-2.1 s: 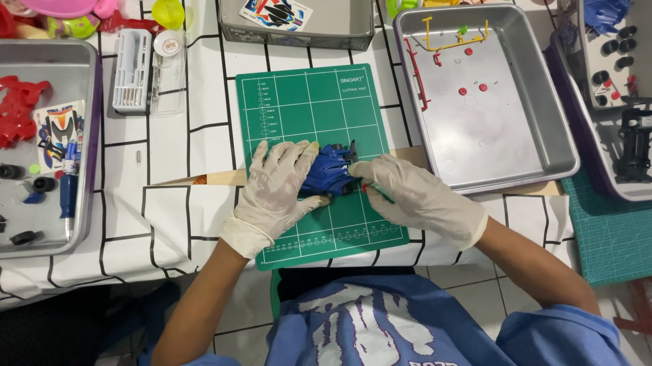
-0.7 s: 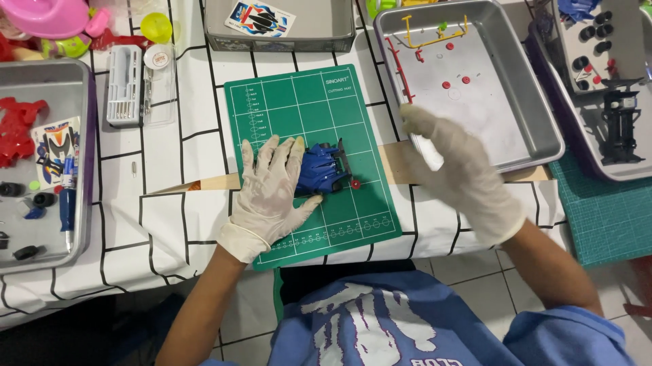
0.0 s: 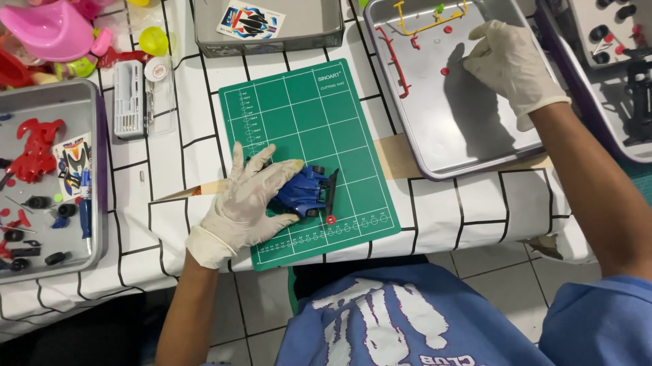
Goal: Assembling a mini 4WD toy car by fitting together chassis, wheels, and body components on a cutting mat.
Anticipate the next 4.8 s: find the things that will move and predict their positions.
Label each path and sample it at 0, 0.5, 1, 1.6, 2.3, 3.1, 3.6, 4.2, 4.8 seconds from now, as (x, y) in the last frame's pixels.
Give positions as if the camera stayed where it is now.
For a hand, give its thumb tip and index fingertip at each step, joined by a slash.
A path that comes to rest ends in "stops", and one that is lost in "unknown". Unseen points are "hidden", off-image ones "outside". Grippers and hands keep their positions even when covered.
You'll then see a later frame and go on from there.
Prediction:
small red guide roller: (420, 93) (399, 111) (341, 174) stops
right hand: (472, 62)/(472, 40) (401, 117)/(389, 83) (340, 178)/(328, 142) (336, 179)/(331, 145) (345, 194)/(344, 166) (488, 51)/(489, 39) (451, 61)/(451, 40) (333, 176)/(319, 156) (338, 177)/(321, 161)

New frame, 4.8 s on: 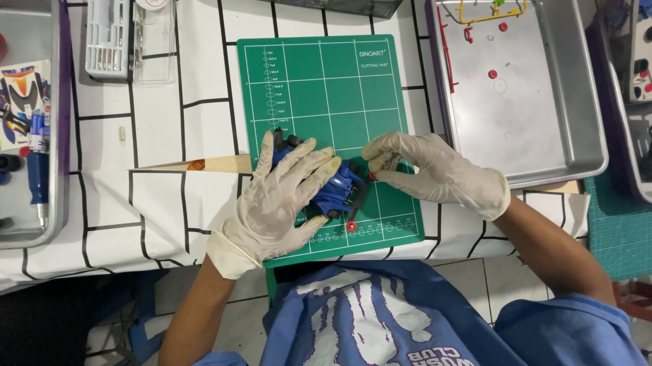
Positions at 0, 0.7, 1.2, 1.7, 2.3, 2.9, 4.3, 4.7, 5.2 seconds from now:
blue mini 4WD toy car: (322, 182) (323, 182) (323, 181) (322, 182) (323, 183) (324, 182) (327, 169) (327, 163) (337, 167)
small red guide roller: (351, 227) (351, 227) (351, 227) (351, 227) (351, 227) (351, 227) (333, 217) (340, 222) hidden
small red guide roller: (372, 176) (372, 176) (372, 176) (372, 176) (372, 176) (372, 176) (375, 179) (381, 183) (304, 221)
small red guide roller: (492, 74) (492, 74) (492, 74) (492, 74) (492, 74) (492, 74) hidden hidden (438, 176)
left hand: (329, 218)/(339, 162) (329, 217)/(340, 162) (329, 219)/(340, 162) (327, 219)/(340, 163) (329, 219)/(341, 163) (329, 218)/(340, 165) (298, 202)/(353, 146) (375, 163)/(302, 153) (337, 205)/(327, 144)
right hand: (379, 176)/(364, 155) (380, 176)/(365, 154) (383, 174)/(365, 155) (382, 175)/(364, 158) (378, 174)/(365, 165) (381, 173)/(365, 168) (503, 83)/(499, 75) (519, 76)/(520, 93) (441, 188)/(436, 166)

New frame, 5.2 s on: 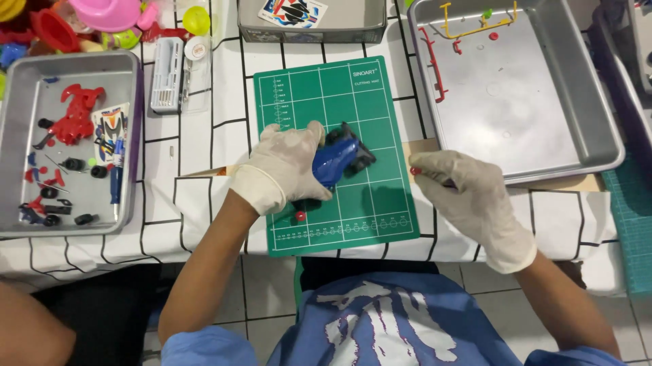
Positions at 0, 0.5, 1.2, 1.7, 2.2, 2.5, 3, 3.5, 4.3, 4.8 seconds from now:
blue mini 4WD toy car: (326, 168) (311, 177) (312, 179) (311, 178) (311, 180) (312, 180) (311, 180) (307, 185) (324, 181) (326, 183)
small red guide roller: (415, 171) (355, 184) (354, 184) (354, 184) (351, 186) (352, 187) (354, 194) stops
left hand: (326, 201)/(317, 149) (303, 204)/(316, 162) (304, 205)/(320, 161) (304, 206)/(319, 160) (304, 205)/(319, 163) (303, 205)/(319, 163) (307, 207)/(319, 156) (297, 209)/(318, 161) (316, 202)/(333, 158) (315, 203)/(336, 161)
right hand: (416, 181)/(409, 161) (357, 193)/(354, 182) (358, 193)/(355, 182) (358, 193)/(355, 183) (356, 196)/(354, 185) (356, 198)/(354, 187) (380, 220)/(388, 201) (531, 61)/(518, 58) (404, 172)/(399, 159) (370, 204)/(368, 195)

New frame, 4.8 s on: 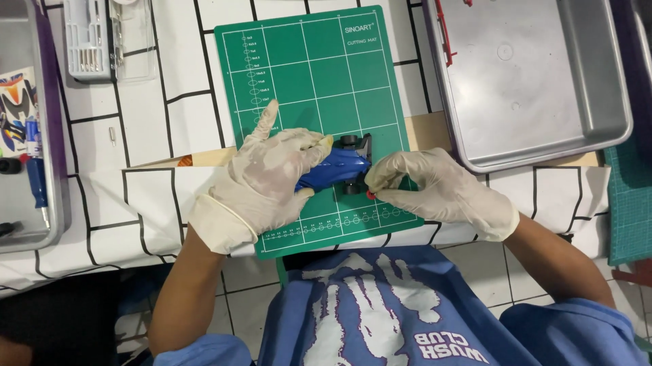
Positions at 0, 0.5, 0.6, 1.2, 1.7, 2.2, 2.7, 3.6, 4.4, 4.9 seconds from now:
right hand: (378, 198)/(375, 187) (373, 195)/(371, 184) (372, 196)/(369, 184) (373, 201)/(371, 193) (370, 197)/(366, 195) (368, 199)/(361, 198) (370, 195)/(357, 192) (380, 193)/(361, 197) (380, 194)/(358, 198) (379, 196)/(356, 192)

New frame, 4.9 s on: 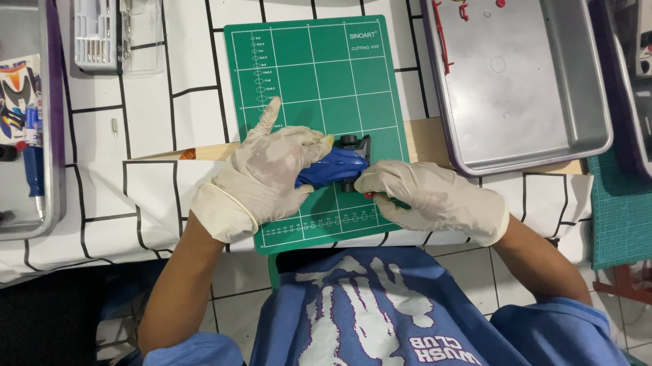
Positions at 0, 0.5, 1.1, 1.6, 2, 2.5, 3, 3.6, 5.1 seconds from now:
blue mini 4WD toy car: (319, 169) (317, 169) (316, 169) (324, 167) (325, 163) (337, 166) (329, 162) stops
small red guide roller: hidden hidden hidden hidden (275, 112) (300, 100) stops
small red guide roller: (369, 194) (369, 194) (369, 194) (369, 194) (355, 203) (355, 217) stops
small red guide roller: (500, 3) (500, 3) (500, 3) (512, 3) (523, 3) (540, 3) (399, 168) (387, 166) (386, 166)
left hand: (309, 191)/(330, 142) (306, 190)/(329, 141) (309, 191)/(327, 144) (322, 199)/(333, 132) (308, 184)/(341, 137) (310, 198)/(320, 156) (382, 231)/(351, 157) (385, 238)/(353, 157) (385, 237)/(357, 157)
right hand: (381, 193)/(359, 188) (375, 190)/(359, 189) (373, 195)/(365, 195) (521, 5)/outside (499, 5)/(496, 0) (550, 9)/(532, 6) (397, 179)/(400, 153) (385, 172)/(390, 157) outside

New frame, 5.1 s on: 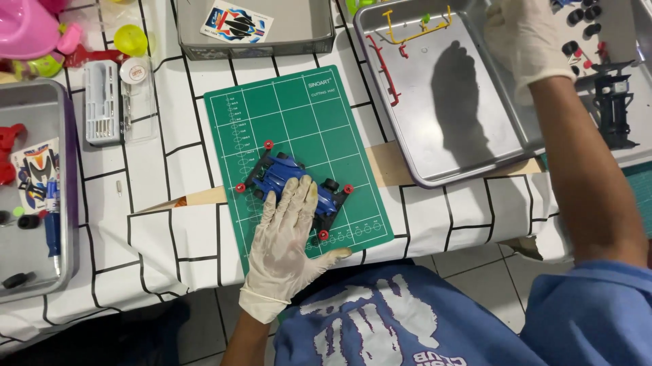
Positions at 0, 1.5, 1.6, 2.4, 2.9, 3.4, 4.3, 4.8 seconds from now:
right hand: (512, 20)/outside (342, 138)/(330, 133) (328, 143)/(315, 138) (328, 140)/(316, 137) (323, 128)/(311, 125) (324, 131)/(311, 128) (358, 176)/(348, 173) (349, 184)/(341, 180)

